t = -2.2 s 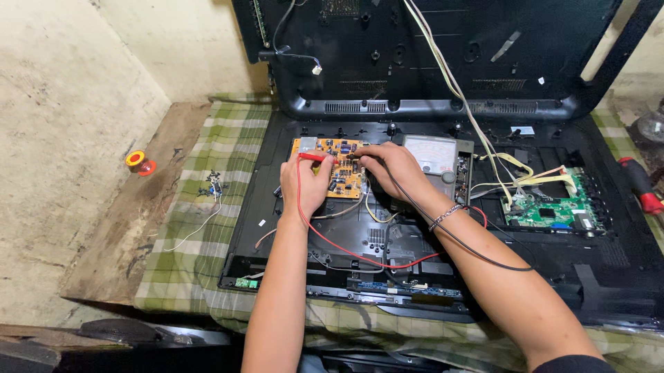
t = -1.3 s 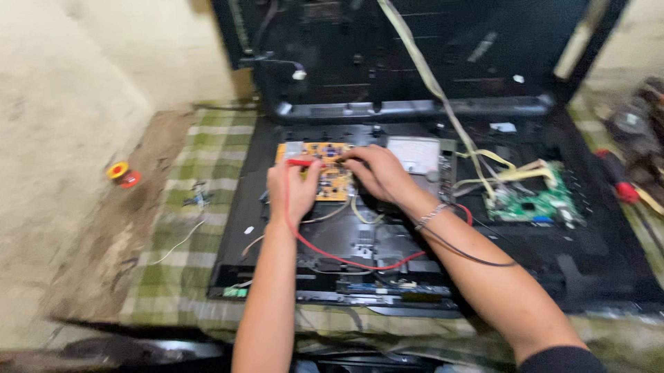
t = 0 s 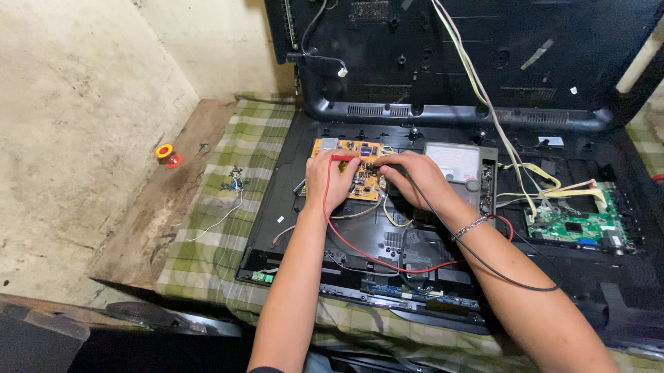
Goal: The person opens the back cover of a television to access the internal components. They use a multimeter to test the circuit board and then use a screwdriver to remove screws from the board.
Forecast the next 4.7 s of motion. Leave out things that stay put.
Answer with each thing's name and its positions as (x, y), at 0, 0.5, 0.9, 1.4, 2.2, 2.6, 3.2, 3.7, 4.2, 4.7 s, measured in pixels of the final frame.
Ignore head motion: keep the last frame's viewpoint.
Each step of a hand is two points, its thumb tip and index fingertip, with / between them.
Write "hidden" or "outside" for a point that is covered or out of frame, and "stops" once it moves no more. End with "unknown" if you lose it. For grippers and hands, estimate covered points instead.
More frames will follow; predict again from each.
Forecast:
black multimeter probe: (383, 166) (384, 165) (386, 163) (387, 160) (388, 160) (388, 160) (389, 160) (397, 152) (393, 151) (383, 155)
right hand: (383, 168)/(377, 166) (383, 168)/(377, 166) (385, 164)/(378, 162) (386, 163)/(380, 160) (388, 161)/(382, 157) (388, 162)/(381, 158) (389, 162)/(382, 159) (395, 155)/(390, 155) (394, 156)/(385, 150) (385, 163)/(375, 154)

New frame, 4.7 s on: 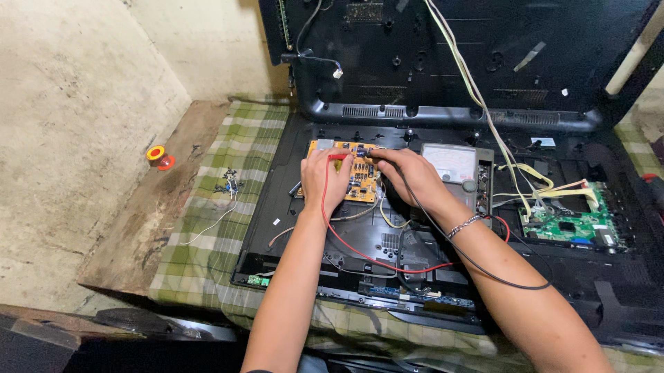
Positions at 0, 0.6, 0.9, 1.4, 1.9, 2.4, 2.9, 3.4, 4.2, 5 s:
red multimeter probe: (340, 156) (341, 159) (341, 158) (341, 159) (341, 158) (339, 159) (338, 159) (330, 154) (350, 162) (353, 168)
black multimeter probe: (380, 156) (379, 157) (379, 156) (386, 152) (377, 136) (362, 136) (362, 136) (363, 138) (387, 130) (381, 142)
left hand: (350, 158)/(350, 156) (349, 161)/(350, 156) (350, 161)/(350, 156) (350, 161)/(350, 157) (350, 160)/(350, 155) (349, 160)/(350, 156) (348, 158)/(349, 155) (345, 156)/(342, 155) (361, 165)/(363, 158) (362, 167)/(366, 159)
right hand: (382, 164)/(371, 156) (384, 163)/(373, 156) (382, 162)/(373, 154) (389, 156)/(377, 150) (369, 139)/(372, 139) (357, 130)/(363, 134) (358, 131)/(363, 135) (359, 133)/(362, 136) (384, 124)/(385, 130) (378, 137)/(378, 141)

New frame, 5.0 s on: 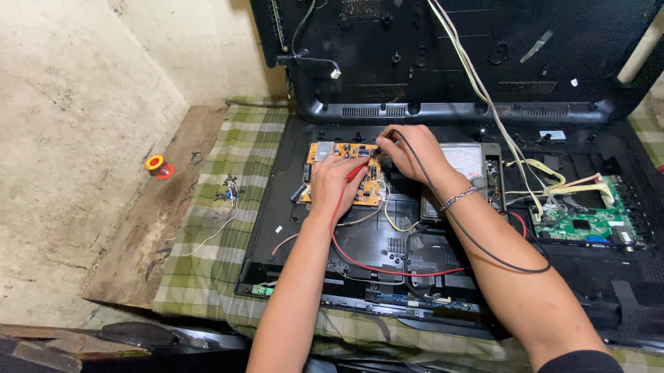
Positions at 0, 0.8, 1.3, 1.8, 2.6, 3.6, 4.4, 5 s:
red multimeter probe: (356, 171) (358, 172) (353, 162) (382, 128) (487, 155) (272, 354) (242, 315) (242, 315)
black multimeter probe: (384, 143) (381, 147) (390, 129) (395, 116) (492, 164) (294, 364) hidden hidden
gray analog multimeter: (464, 179) (464, 179) (464, 179) (464, 179) (464, 179) (232, 230) (210, 234) (205, 237)
left hand: (365, 170)/(369, 161) (364, 172)/(370, 163) (359, 166)/(361, 156) (308, 180)/(301, 148) (292, 200)/(289, 197) (202, 225)/(207, 214) (193, 220)/(179, 216) (368, 202)/(365, 181)
right hand: (380, 139)/(381, 142) (378, 143)/(378, 144) (389, 119)/(391, 137) (403, 117)/(391, 116) (502, 171)/(505, 160) outside/(278, 349) outside/(361, 342) (378, 194)/(379, 193)

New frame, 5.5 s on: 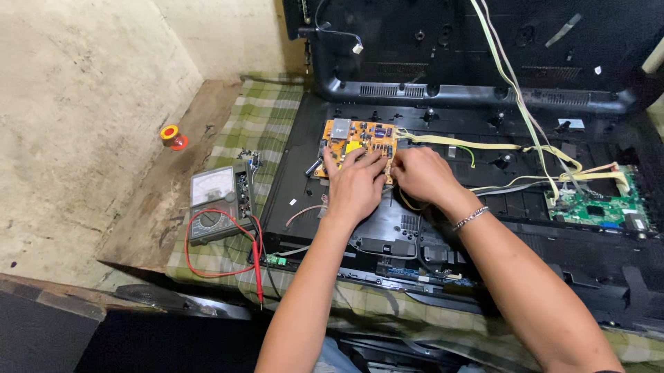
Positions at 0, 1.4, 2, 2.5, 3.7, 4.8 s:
right hand: (398, 168)/(400, 173) (396, 166)/(401, 174) (408, 158)/(413, 159) (397, 163)/(400, 163) (498, 167)/(499, 162) (601, 181)/(602, 182)

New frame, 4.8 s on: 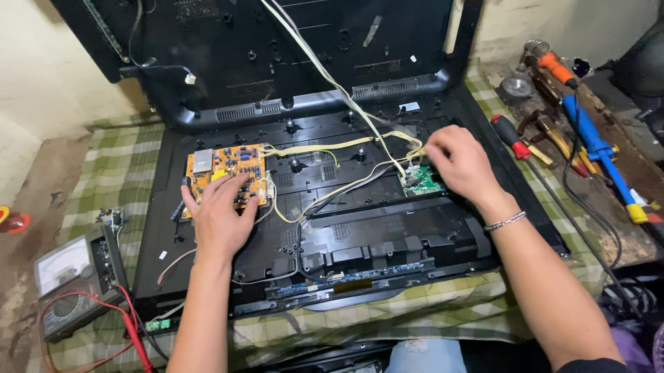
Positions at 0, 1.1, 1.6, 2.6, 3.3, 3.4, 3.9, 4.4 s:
long cream cable with white connector: (334, 83) (334, 83) (334, 85) (314, 77) stops
thin gray cable: (356, 107) (356, 107) (356, 107) (363, 99) (330, 109) stops
left hand: (255, 198)/(247, 178) (393, 192)/(396, 192) (399, 195)/(399, 186) (400, 195)/(404, 176) stops
right hand: (426, 151)/(428, 152) (402, 173)/(405, 174) (409, 158)/(403, 150) (425, 145)/(430, 147) (451, 151)/(455, 145) (446, 156)/(456, 145) (440, 148)/(443, 143) (431, 143)/(444, 145)

